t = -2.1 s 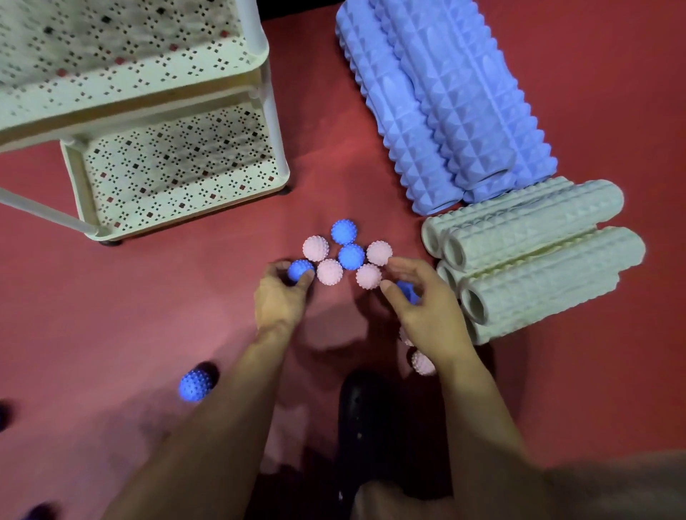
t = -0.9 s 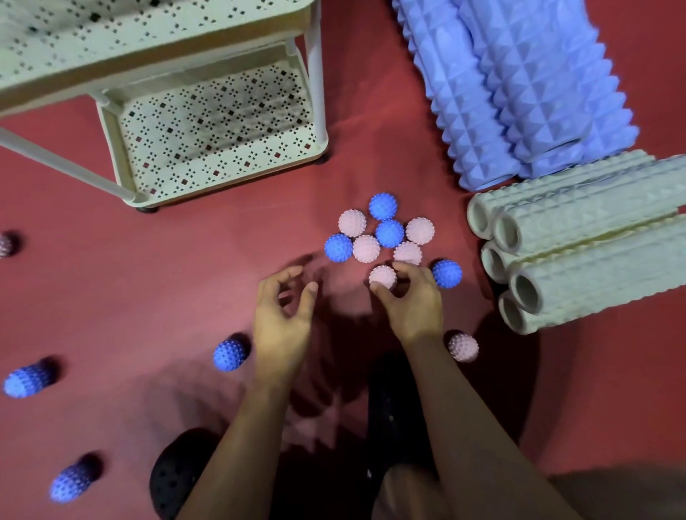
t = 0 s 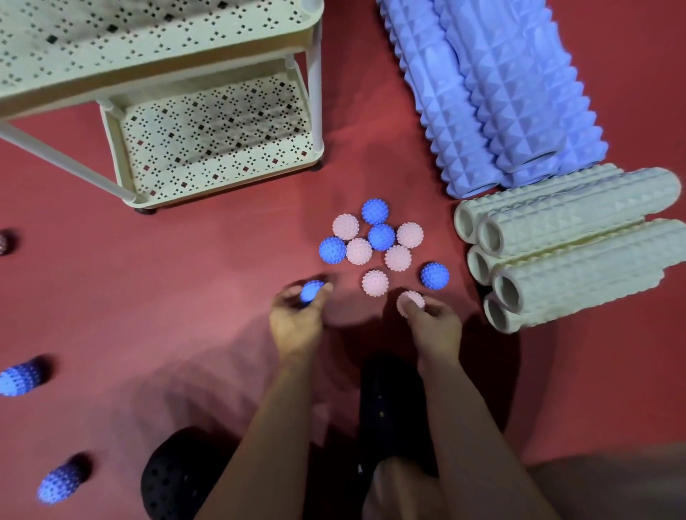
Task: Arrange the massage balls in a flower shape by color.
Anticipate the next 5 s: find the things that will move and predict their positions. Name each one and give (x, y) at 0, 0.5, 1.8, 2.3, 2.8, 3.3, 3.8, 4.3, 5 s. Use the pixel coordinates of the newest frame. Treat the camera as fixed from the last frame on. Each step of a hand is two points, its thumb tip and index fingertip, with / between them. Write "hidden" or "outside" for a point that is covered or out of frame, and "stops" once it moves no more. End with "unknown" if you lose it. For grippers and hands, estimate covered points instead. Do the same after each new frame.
blue spiky massage ball: (313, 292) (350, 274) stops
pink spiky massage ball: (411, 303) (403, 284) stops
blue spiky massage ball: (434, 276) (437, 274) (424, 260) stops
blue spiky massage ball: (19, 378) (19, 378) (19, 378) (19, 378) (19, 378) (14, 373) outside outside outside
blue spiky massage ball: (59, 484) (59, 484) (59, 484) (59, 484) (59, 484) (59, 484) (59, 484) (59, 484) (6, 453)
pink spiky massage ball: (2, 243) (2, 243) (2, 243) (2, 243) (2, 243) outside (14, 261) (7, 384) (1, 411)
left hand: (329, 291)/(308, 295) (354, 272)/(340, 275) (268, 245)/(263, 228) outside outside (32, 367)/(19, 365) outside (5, 446)/outside outside/(11, 458)
right hand: (399, 300)/(407, 300) (419, 267)/(420, 295) (315, 245)/(318, 226) outside outside outside outside outside outside

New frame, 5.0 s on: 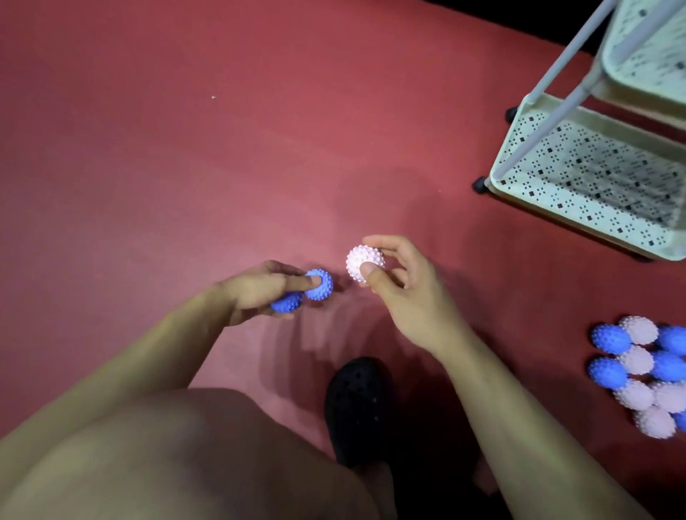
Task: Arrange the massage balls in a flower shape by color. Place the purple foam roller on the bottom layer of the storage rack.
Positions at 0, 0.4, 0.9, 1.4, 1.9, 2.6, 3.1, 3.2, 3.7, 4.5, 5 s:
blue spiky massage ball: (285, 301) (500, 116) hidden outside (667, 302) (629, 298) (660, 309) (667, 311) (635, 310) stops
blue spiky massage ball: (318, 284) (603, 17) hidden outside (684, 292) (642, 303) outside outside outside stops
pink spiky massage ball: (364, 264) outside hidden outside outside (663, 312) stops
left hand: (320, 283)/(319, 290) outside/(570, 66) unknown
right hand: (365, 265)/(363, 241) outside unknown

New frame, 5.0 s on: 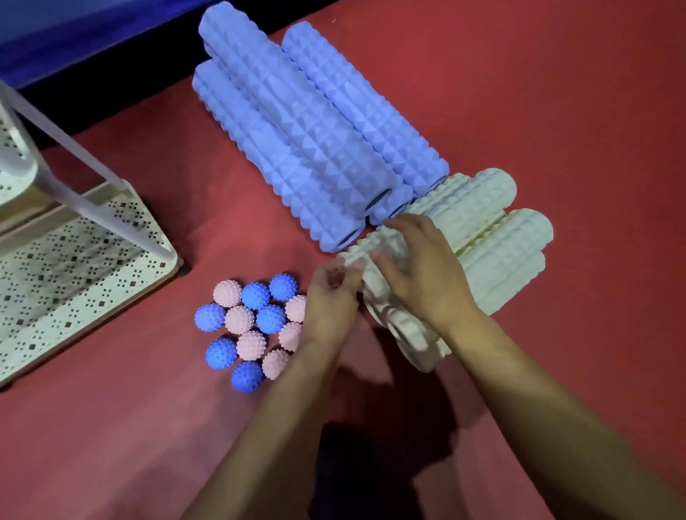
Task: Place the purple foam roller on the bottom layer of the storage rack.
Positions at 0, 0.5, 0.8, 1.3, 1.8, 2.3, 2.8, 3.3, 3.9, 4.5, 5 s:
purple foam roller: (295, 109) (291, 104) (296, 94) hidden hidden hidden outside (44, 311) outside (14, 360) outside
left hand: (359, 263)/(354, 264) (330, 225)/(322, 223) (298, 219)/(288, 216) unknown
right hand: (373, 254)/(385, 223) (332, 200)/(370, 154) (327, 172)/(341, 186) outside unknown

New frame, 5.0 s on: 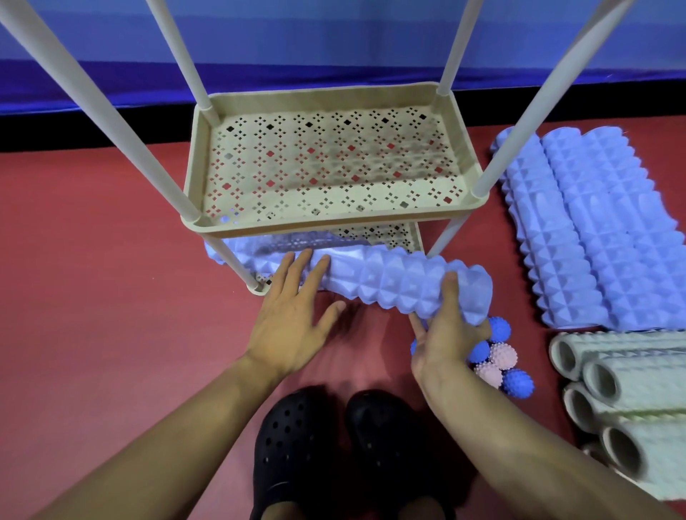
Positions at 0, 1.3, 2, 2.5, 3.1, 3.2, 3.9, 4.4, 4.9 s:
purple foam roller: (348, 270) (283, 255) (300, 251) (298, 254) (305, 253) (322, 251) (338, 248) stops
left hand: (342, 300)/(323, 254) (327, 251)/(333, 259) (361, 259)/(343, 265) (267, 315)/(228, 304) (247, 298)/(183, 241) (257, 299)/(202, 239) (313, 314)/(306, 329) (458, 292)/(462, 269) (448, 287)/(450, 268)
right hand: (446, 272)/(461, 289) (372, 249)/(434, 242) (394, 257)/(419, 262) (389, 279)/(416, 242) (397, 270)/(419, 245) (411, 268)/(439, 230) (432, 289)/(435, 270) (532, 291)/(584, 284) (505, 295)/(565, 290)

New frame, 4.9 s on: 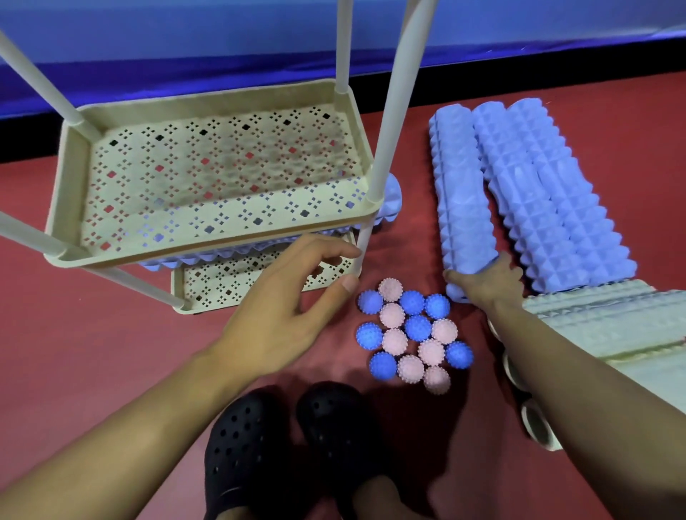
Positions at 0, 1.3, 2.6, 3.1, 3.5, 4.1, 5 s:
purple foam roller: (463, 198) (624, 114) (290, 316) (305, 317) (354, 286) (270, 276) (253, 272)
left hand: (350, 276)/(355, 256) (326, 303)/(330, 250) (70, 329)/(87, 304) (109, 321)/(119, 301) (155, 310)/(93, 286) (238, 268)/(252, 267) (230, 317)/(203, 303)
right hand: (441, 273)/(497, 261) (322, 324)/(333, 263) (408, 271)/(393, 287) (380, 276)/(368, 286) (404, 269)/(389, 273) (321, 254)/(311, 261) (372, 272)/(372, 269)

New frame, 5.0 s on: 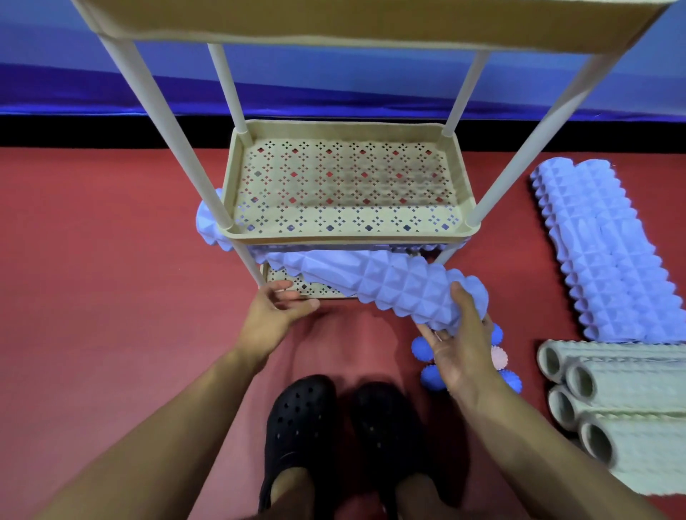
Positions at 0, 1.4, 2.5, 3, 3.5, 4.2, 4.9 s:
purple foam roller: (343, 270) (318, 261) (296, 252) (301, 250) (338, 248) (348, 250) (358, 250)
left hand: (322, 303)/(295, 289) (255, 264)/(169, 195) (227, 271)/(149, 207) (240, 268)/(149, 216) (266, 265)/(187, 210) (260, 258)/(209, 221) (285, 245)/(281, 258)
right hand: (451, 287)/(445, 286) (407, 302)/(439, 243) (397, 267)/(417, 230) (398, 274)/(425, 235) (427, 267)/(468, 227) (429, 258)/(464, 240) (463, 261)/(469, 248)

